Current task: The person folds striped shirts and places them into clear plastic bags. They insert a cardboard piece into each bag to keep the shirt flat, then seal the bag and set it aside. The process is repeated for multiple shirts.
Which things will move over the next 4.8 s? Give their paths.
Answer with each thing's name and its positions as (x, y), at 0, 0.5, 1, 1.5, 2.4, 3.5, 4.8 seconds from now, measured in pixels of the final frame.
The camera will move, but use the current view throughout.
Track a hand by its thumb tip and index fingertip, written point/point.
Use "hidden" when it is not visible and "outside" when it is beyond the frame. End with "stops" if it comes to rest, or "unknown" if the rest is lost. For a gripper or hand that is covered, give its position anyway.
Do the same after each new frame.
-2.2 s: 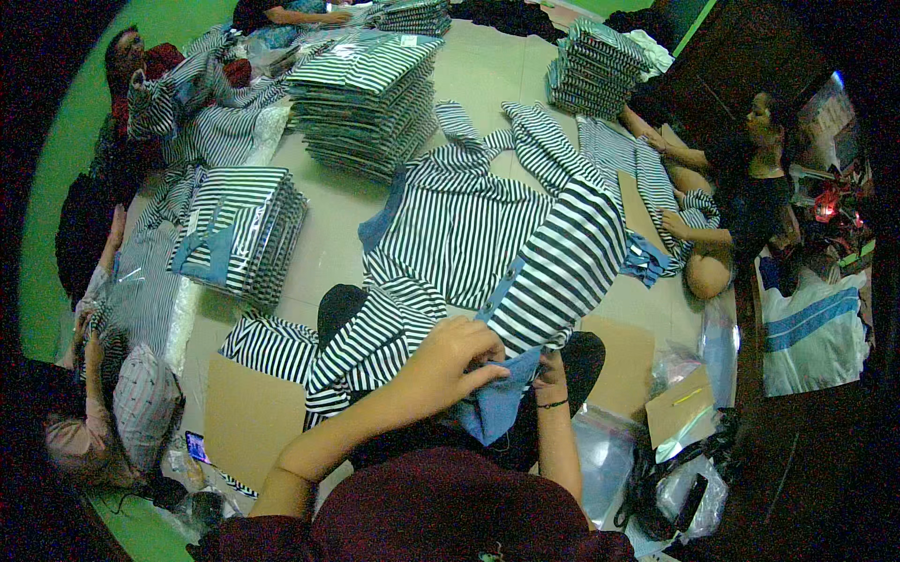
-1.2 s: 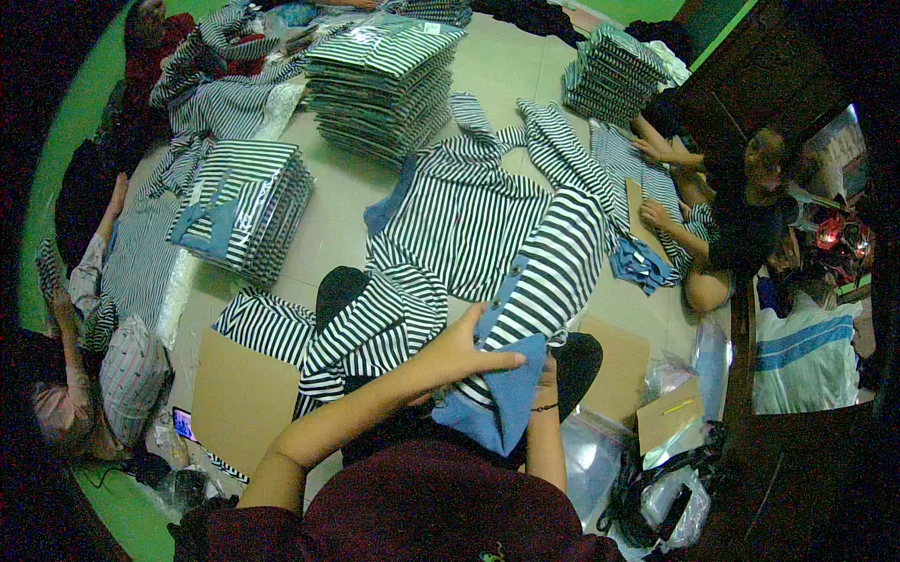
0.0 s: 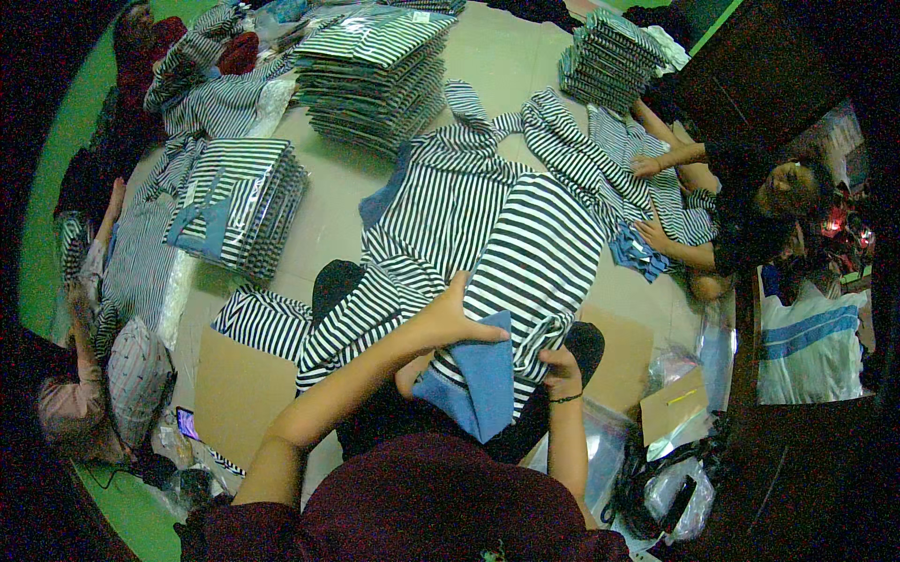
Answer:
folded striped shirt with blue collar: (517, 291) (520, 289) (526, 291) (565, 294) (551, 314) (529, 311) (513, 316)
clear plastic bag: (602, 452) (602, 452) (602, 452) (602, 452) (602, 452) (602, 452) (570, 468)
left hand: (505, 340)/(471, 274) (500, 338)/(464, 272) (515, 333)/(478, 261) (436, 330)/(450, 378) (513, 341)/(511, 340) (498, 312)/(488, 263) (551, 447)/(556, 445)
right hand: (535, 355)/(532, 321) (509, 344)/(511, 316) (509, 347)/(509, 321) (567, 334)/(553, 320) (537, 355)/(526, 349) (504, 348)/(495, 338) (502, 352)/(486, 354)

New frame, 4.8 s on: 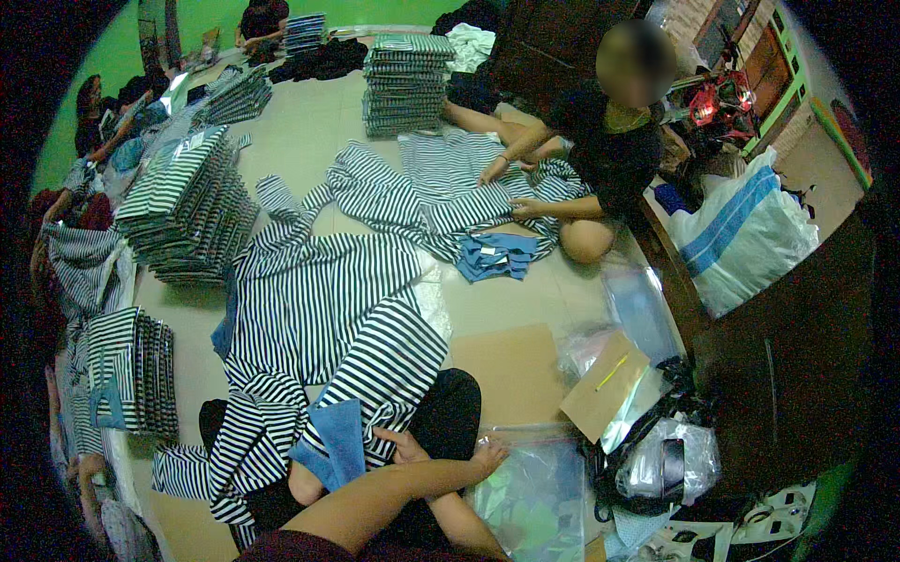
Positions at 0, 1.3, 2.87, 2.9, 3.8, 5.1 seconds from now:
folded striped shirt with blue collar: (375, 389) (375, 385) (376, 388) (375, 388) (375, 387) (385, 363)
clear plastic bag: (532, 495) (531, 495) (531, 496) (530, 496) (533, 498) (519, 470)
left hand: (501, 483)/(508, 478) (508, 461)/(510, 457) (502, 458)/(502, 457) (503, 458)/(502, 458) (521, 467)/(521, 461) (517, 408)/(522, 413)
right hand: (375, 431)/(373, 434) (378, 435)/(374, 426) (376, 435)/(372, 435) (377, 437)/(373, 438) (375, 432)/(371, 429) (383, 433)/(379, 416)

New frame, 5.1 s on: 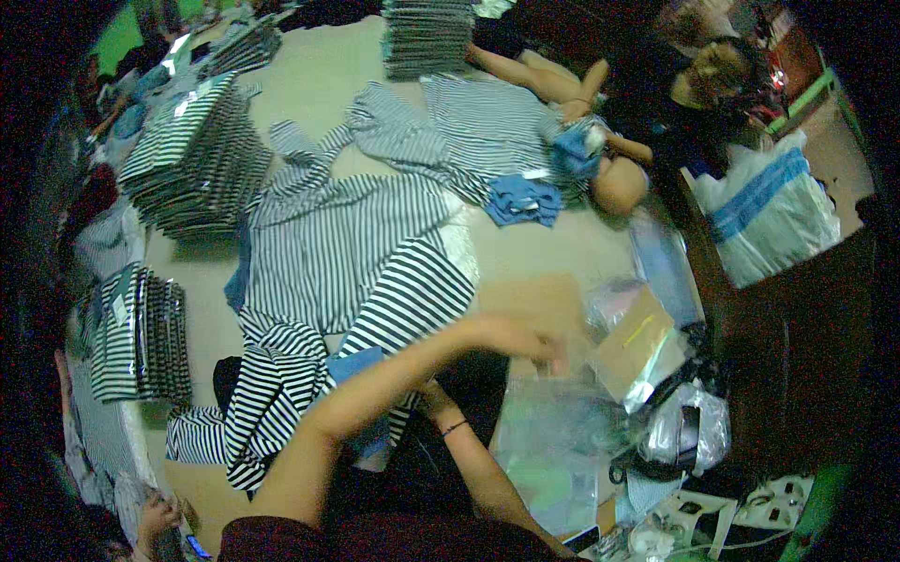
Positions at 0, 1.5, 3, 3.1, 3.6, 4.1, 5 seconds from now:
folded striped shirt with blue collar: (408, 309) (471, 375) (375, 340) (372, 344) (344, 282) (343, 280) (360, 265)
clear plastic bag: (551, 429) (375, 262) (321, 283) (320, 280) (332, 236) (335, 250) (343, 252)
left hand: (551, 362)/(555, 367) (350, 314)/(350, 300) (372, 419)/(368, 403) (351, 419)/(329, 389) (306, 331)/(317, 319) (313, 305)/(332, 312) (344, 312)/(361, 320)
right hand: (404, 384)/(401, 366) (484, 417)/(472, 412) (395, 399)/(387, 372) (399, 404)/(396, 366) (380, 324)/(370, 299) (362, 307)/(368, 287) (356, 294)/(350, 256)

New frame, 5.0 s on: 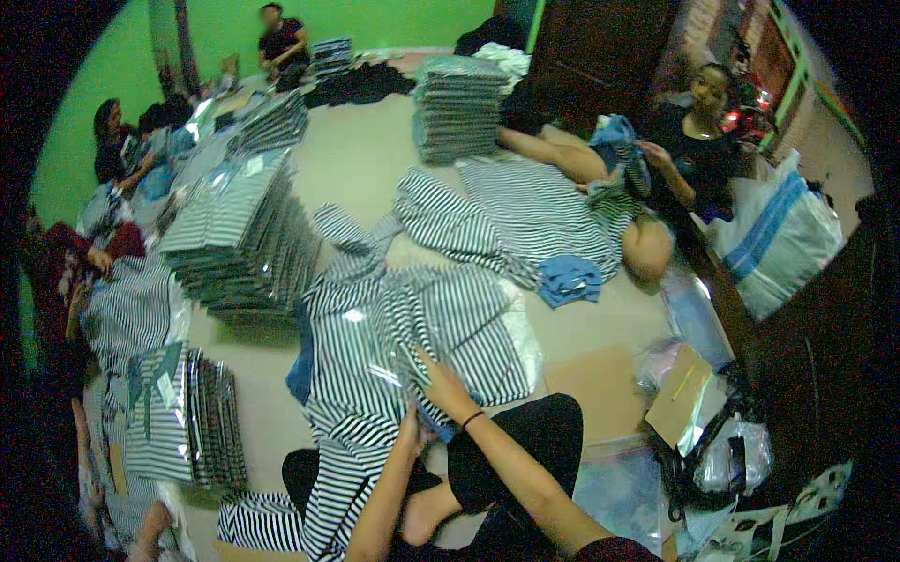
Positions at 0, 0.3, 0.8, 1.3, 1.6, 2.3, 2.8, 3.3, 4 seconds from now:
folded striped shirt with blue collar: (426, 354) (437, 346) (438, 344) (443, 349) (450, 350) (440, 354) (446, 360) (436, 353) (422, 347)
clear plastic bag: (408, 341) (431, 334) (420, 336) (430, 345) (433, 349) (431, 354) (441, 360) (435, 351) (422, 344)
left hand: (410, 399)/(424, 405) (412, 398)/(422, 403) (414, 394)/(419, 399) (412, 385)/(416, 387) (411, 382)/(417, 382) (405, 383)/(405, 392) (402, 383)/(386, 393) (388, 363)/(386, 368) (371, 365)/(369, 377)
right hand: (428, 383)/(420, 347) (442, 378)/(430, 343) (448, 380)/(439, 348) (451, 380)/(443, 343) (443, 382)/(438, 351) (431, 434)/(425, 414) (434, 383)/(436, 358) (492, 352)/(497, 349) (485, 348)/(485, 342)

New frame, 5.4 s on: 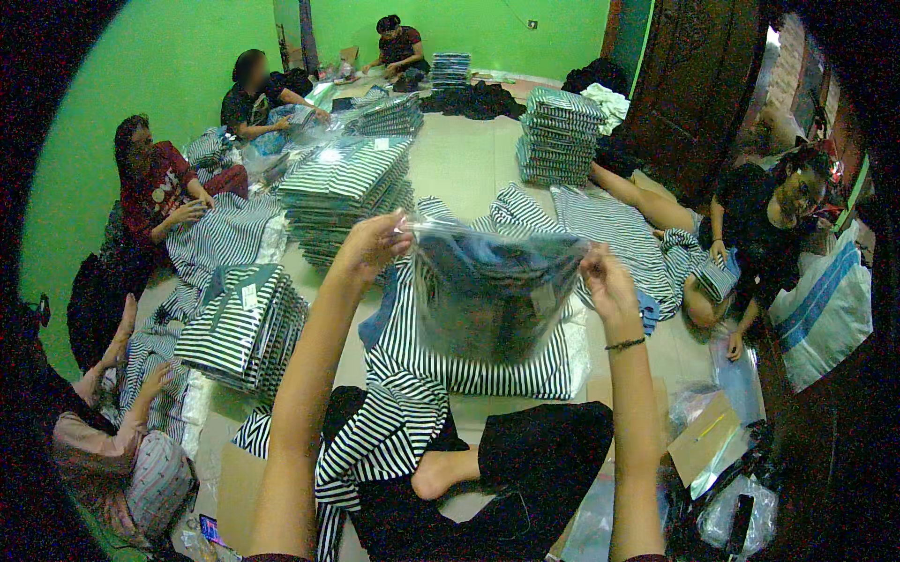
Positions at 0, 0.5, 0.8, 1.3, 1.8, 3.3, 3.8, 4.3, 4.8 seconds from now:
folded striped shirt with blue collar: (492, 292) (493, 328) (494, 326) (491, 327) (492, 331) (491, 326) (495, 316) (495, 333) (493, 340)
clear plastic bag: (492, 292) (493, 330) (494, 329) (491, 330) (491, 334) (490, 331) (495, 320) (494, 337) (492, 344)
left hand: (398, 212)/(405, 219) (431, 379)/(421, 378) (468, 382)/(466, 372) (463, 390)/(468, 381) (460, 384)/(464, 386) (490, 430)/(494, 400) (456, 352)/(453, 334) (476, 316)/(474, 293) (439, 332)/(427, 322)
right hand: (608, 241)/(590, 244) (530, 395)/(533, 387) (488, 401)/(486, 398) (503, 386)/(502, 375) (484, 399)/(489, 372) (497, 371)/(495, 354) (503, 340)/(518, 316) (517, 307)/(532, 288) (550, 323)/(563, 319)

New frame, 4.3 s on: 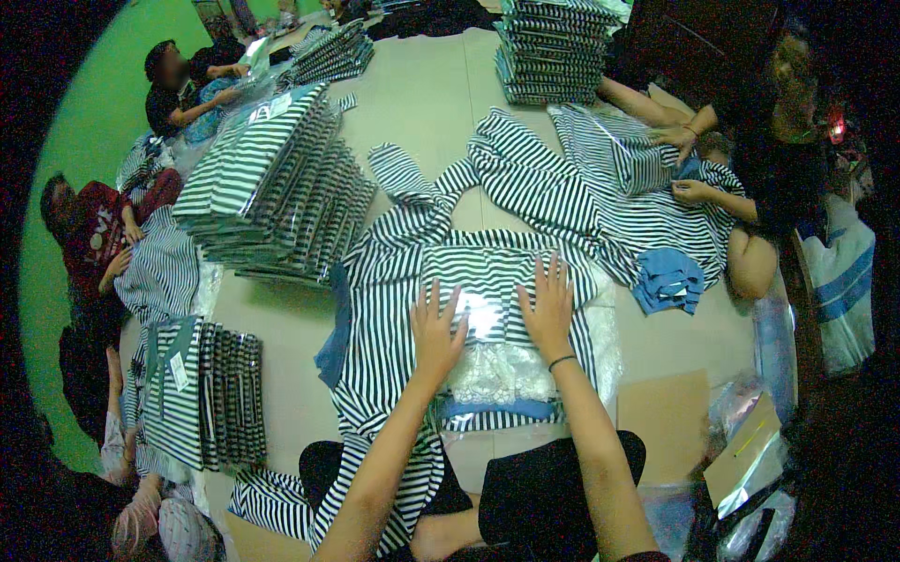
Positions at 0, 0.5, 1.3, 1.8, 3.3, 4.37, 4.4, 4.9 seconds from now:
folded striped shirt with blue collar: (494, 332) (492, 334) (476, 313) (476, 312) (473, 318) (473, 309) (474, 308) (454, 349)
clear plastic bag: (494, 337) (492, 339) (476, 321) (477, 319) (473, 318) (473, 309) (474, 308) (454, 350)
left hand: (464, 320)/(457, 290) (420, 337)/(404, 322) (402, 392)/(407, 395) (407, 392)/(411, 394) (392, 378)/(387, 380) (435, 384)/(426, 347) (433, 384)/(426, 347) (356, 285)/(292, 251)
right hand: (521, 295)/(540, 266) (567, 308)/(584, 298) (428, 412)/(425, 404) (410, 406)/(411, 403) (554, 372)/(557, 373) (496, 382)/(515, 340) (500, 382)/(518, 339) (551, 275)/(558, 261)

